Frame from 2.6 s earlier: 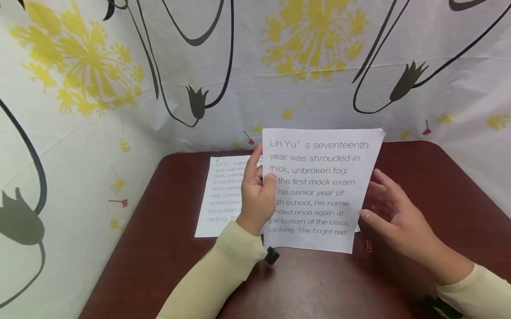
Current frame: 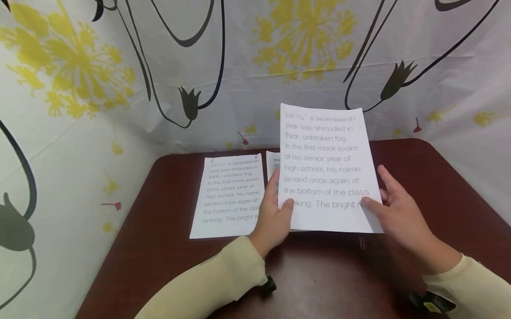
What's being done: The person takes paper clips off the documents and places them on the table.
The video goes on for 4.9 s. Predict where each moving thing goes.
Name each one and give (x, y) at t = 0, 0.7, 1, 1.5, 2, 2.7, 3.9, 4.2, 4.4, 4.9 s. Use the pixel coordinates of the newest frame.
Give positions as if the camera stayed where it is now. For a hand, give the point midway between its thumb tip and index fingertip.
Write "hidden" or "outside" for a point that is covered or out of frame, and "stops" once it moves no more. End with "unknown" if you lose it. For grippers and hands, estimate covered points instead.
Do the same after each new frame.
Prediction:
stack of English printed pages: (327, 167) (354, 168) (366, 173) (381, 181) (385, 183) stops
left hand: (290, 183) (321, 177) (338, 180) (354, 187) (357, 187) (342, 177) (272, 166) (271, 170) (272, 172) (276, 176)
right hand: (375, 180) (403, 181) (415, 183) (434, 187) (440, 187) (438, 184) (355, 153) (352, 157) (348, 161) (339, 169)

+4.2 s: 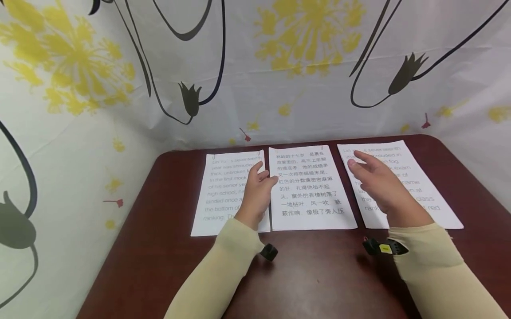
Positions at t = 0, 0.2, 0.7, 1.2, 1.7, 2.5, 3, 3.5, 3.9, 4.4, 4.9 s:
stack of Chinese printed pages: (308, 184) (308, 184) (308, 184) (313, 186) (312, 187) (313, 192) (319, 180) (342, 177) (347, 181) (367, 166) hidden
left hand: (274, 168) (275, 170) (278, 174) (278, 176) (274, 175) (276, 179) (275, 169) (280, 163) (282, 162) (278, 142) (277, 135)
right hand: (357, 155) (353, 160) (344, 168) (344, 171) (344, 171) (343, 172) (356, 157) (384, 139) (392, 138) (389, 140) (386, 143)

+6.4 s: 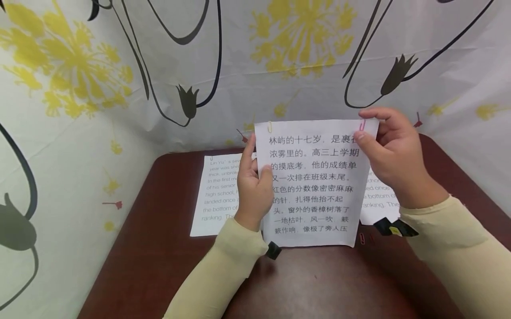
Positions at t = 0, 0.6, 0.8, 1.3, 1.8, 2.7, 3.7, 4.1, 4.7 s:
pink paper clip: (362, 126) (361, 124) (362, 121) (369, 114) (376, 109) (396, 137) (384, 193) (382, 211) (381, 225)
right hand: (362, 122) (361, 121) (362, 118) (368, 110) (375, 107) (395, 139) (385, 195) (383, 211) (383, 224)

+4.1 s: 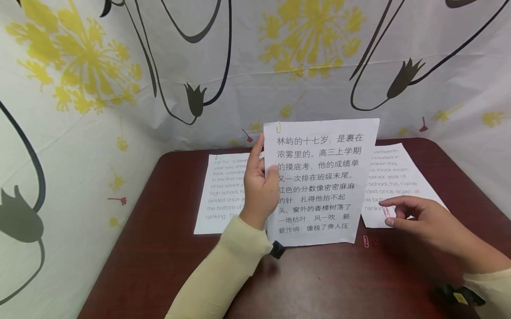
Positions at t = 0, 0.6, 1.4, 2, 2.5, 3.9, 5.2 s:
pink paper clip: (386, 212) (385, 226) (384, 238) (386, 242) stops
right hand: (388, 214) (387, 226) (386, 240) (384, 203) (354, 157) (289, 130) (290, 126)

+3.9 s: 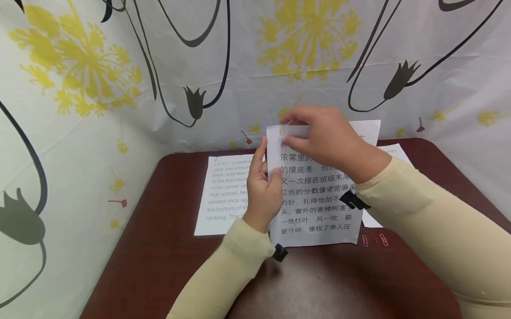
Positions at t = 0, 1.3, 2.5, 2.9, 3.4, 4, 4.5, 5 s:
yellow paper clip: (283, 130) (286, 126) (306, 109) (328, 105) (358, 116) (387, 151) (391, 182) (395, 207)
right hand: (287, 132) (288, 128) (306, 109) (327, 105) (357, 118) (387, 154) (394, 186) (398, 208)

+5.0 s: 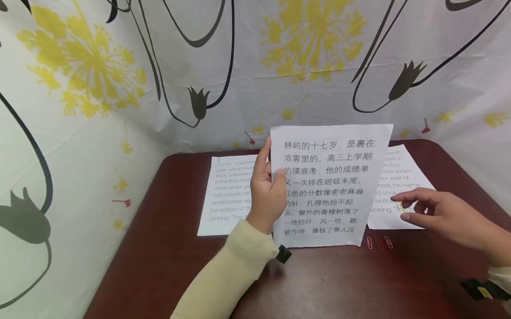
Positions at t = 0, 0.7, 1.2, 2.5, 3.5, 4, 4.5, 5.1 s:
stack of Chinese printed pages: (327, 187) (327, 186) (327, 187) (324, 182) (324, 168) (325, 166) (317, 184) (313, 186)
yellow paper clip: (400, 207) (398, 236) (398, 240) hidden hidden hidden hidden hidden
left hand: (280, 153) (280, 153) (280, 154) (273, 150) (273, 154) (283, 187) (285, 192) (286, 195)
right hand: (404, 209) (401, 238) (401, 241) (375, 190) (377, 182) (371, 172) (353, 185) (351, 189)

